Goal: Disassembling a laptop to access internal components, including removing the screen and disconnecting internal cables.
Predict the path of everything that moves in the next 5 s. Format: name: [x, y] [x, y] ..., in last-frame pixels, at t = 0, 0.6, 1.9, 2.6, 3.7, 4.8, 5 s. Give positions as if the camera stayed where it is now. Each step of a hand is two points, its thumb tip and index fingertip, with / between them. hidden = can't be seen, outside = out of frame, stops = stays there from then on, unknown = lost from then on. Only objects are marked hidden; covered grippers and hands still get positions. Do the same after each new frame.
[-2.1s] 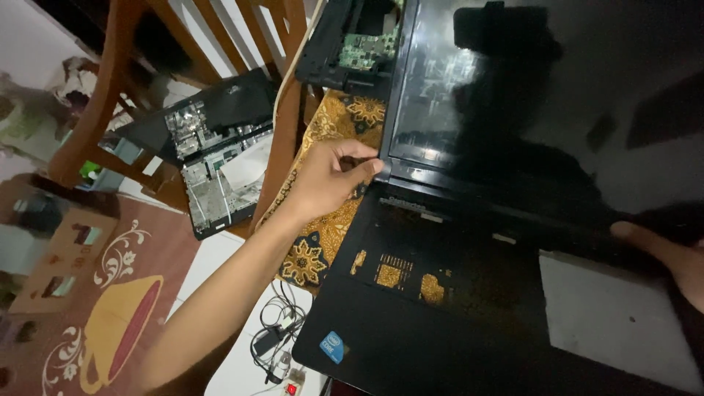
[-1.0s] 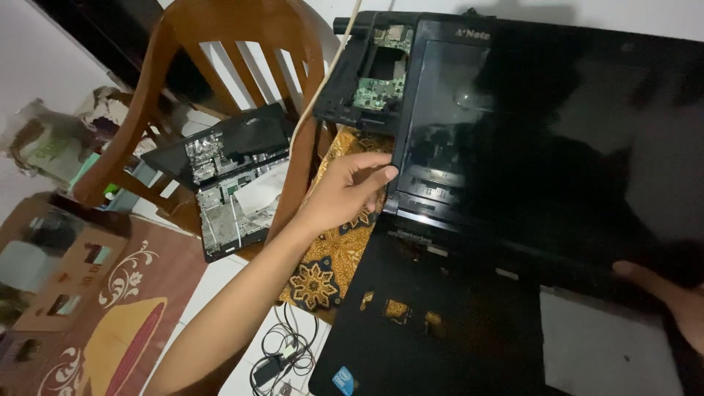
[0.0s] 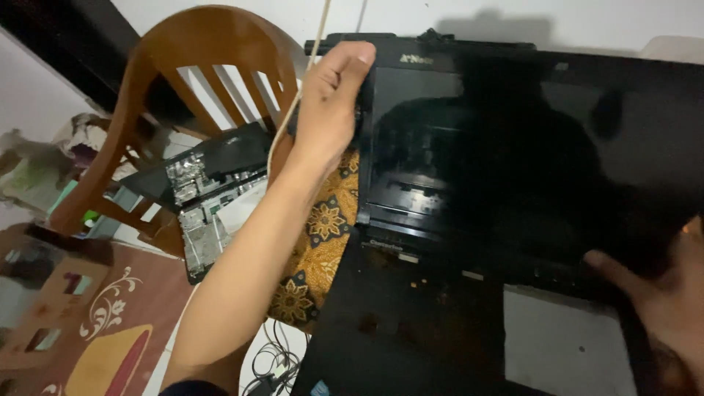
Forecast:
left hand: [361, 53]/[382, 55] [367, 151]/[350, 157] [367, 209]/[354, 222] [368, 214]/[366, 212] [390, 227]/[393, 215] [383, 224]/[386, 212] [383, 225]/[387, 213]
right hand: [598, 252]/[639, 200] outside [644, 290]/[660, 284] [634, 293]/[652, 289] [602, 285]/[618, 283] [613, 287]/[608, 274] [615, 287]/[610, 280]

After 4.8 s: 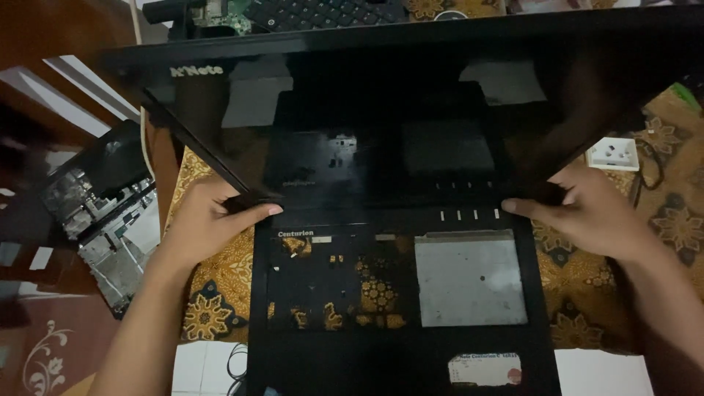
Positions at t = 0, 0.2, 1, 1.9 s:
black laptop shell with screen and stickered lid: [394, 200] [393, 201] [403, 181] [396, 147]
left hand: [276, 211]/[278, 195] [276, 212]/[279, 197] [233, 197]/[181, 220] [212, 157]/[204, 134]
right hand: [509, 209]/[505, 197] [510, 209]/[506, 203] [573, 152]/[609, 171] [569, 108]/[603, 128]

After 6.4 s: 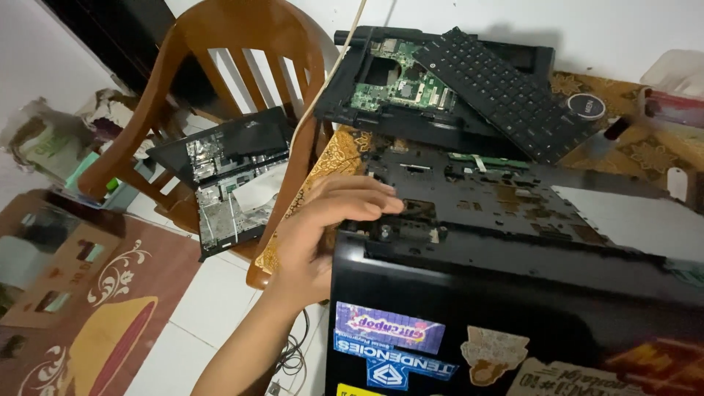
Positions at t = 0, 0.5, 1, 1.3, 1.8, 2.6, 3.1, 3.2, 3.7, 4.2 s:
black laptop shell with screen and stickered lid: [523, 275] [533, 320] [532, 223] [529, 237] [501, 245] [502, 238] [511, 235] [509, 238] [495, 291] [499, 319]
left hand: [389, 267]/[377, 215] [375, 194]/[373, 168] [380, 141]/[333, 154] [386, 223]/[395, 190] [388, 216]/[386, 204] [398, 207]/[373, 219] [403, 175]/[376, 169] [401, 179]/[371, 171] [391, 216]/[391, 197] [387, 272]/[381, 250]

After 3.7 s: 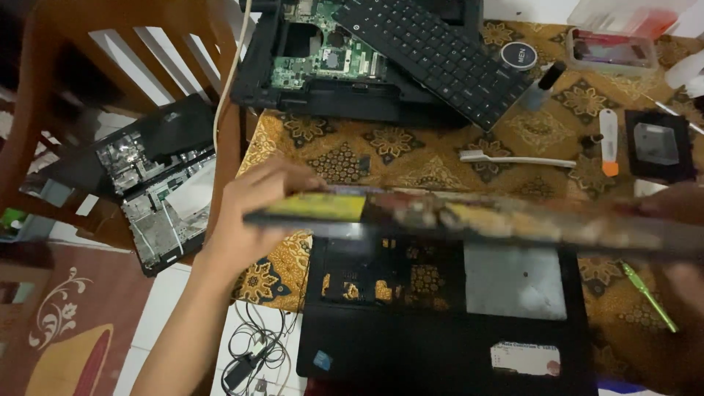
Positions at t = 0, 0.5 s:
black laptop shell with screen and stickered lid: [445, 264] [452, 293]
left hand: [321, 211]/[317, 190] [330, 270]/[318, 249]
right hand: [630, 217]/[618, 203] [614, 310]/[598, 272]

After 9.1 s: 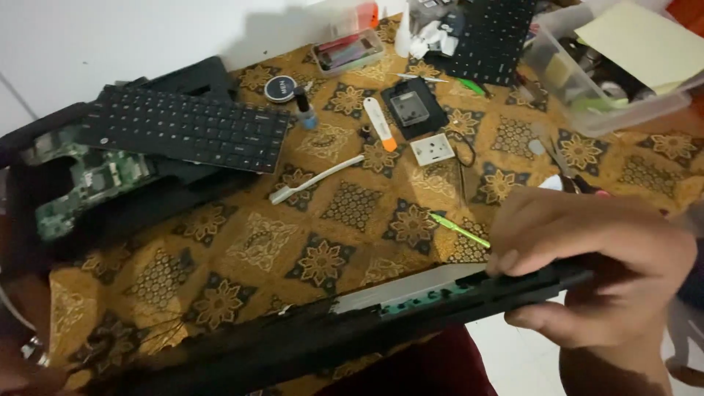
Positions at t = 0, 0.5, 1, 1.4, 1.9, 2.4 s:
black laptop shell with screen and stickered lid: [336, 330] [354, 323] [330, 336] [341, 338] [383, 332] [383, 336]
right hand: [521, 316]/[507, 258] [515, 304]/[511, 276] [500, 323]/[474, 274] [493, 322]/[476, 281] [489, 334]/[486, 293] [494, 336]/[494, 303]

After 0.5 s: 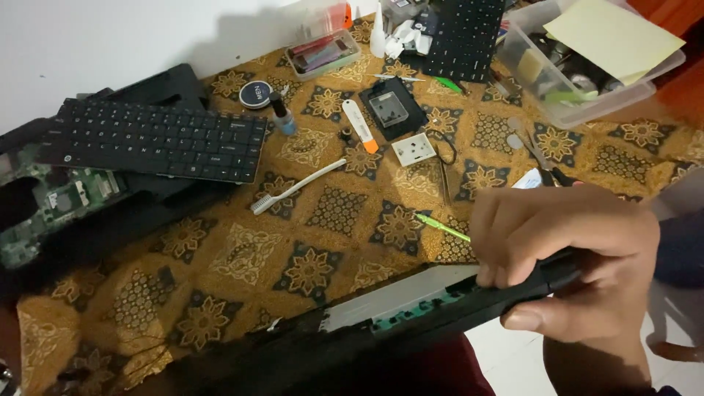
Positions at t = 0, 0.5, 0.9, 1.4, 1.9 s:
black laptop shell with screen and stickered lid: [341, 341] [318, 351] [329, 356] [372, 346] [372, 350]
right hand: [502, 311]/[497, 280] [489, 328]/[460, 280] [482, 326]/[463, 286] [479, 341]/[473, 298] [484, 343]/[481, 309]

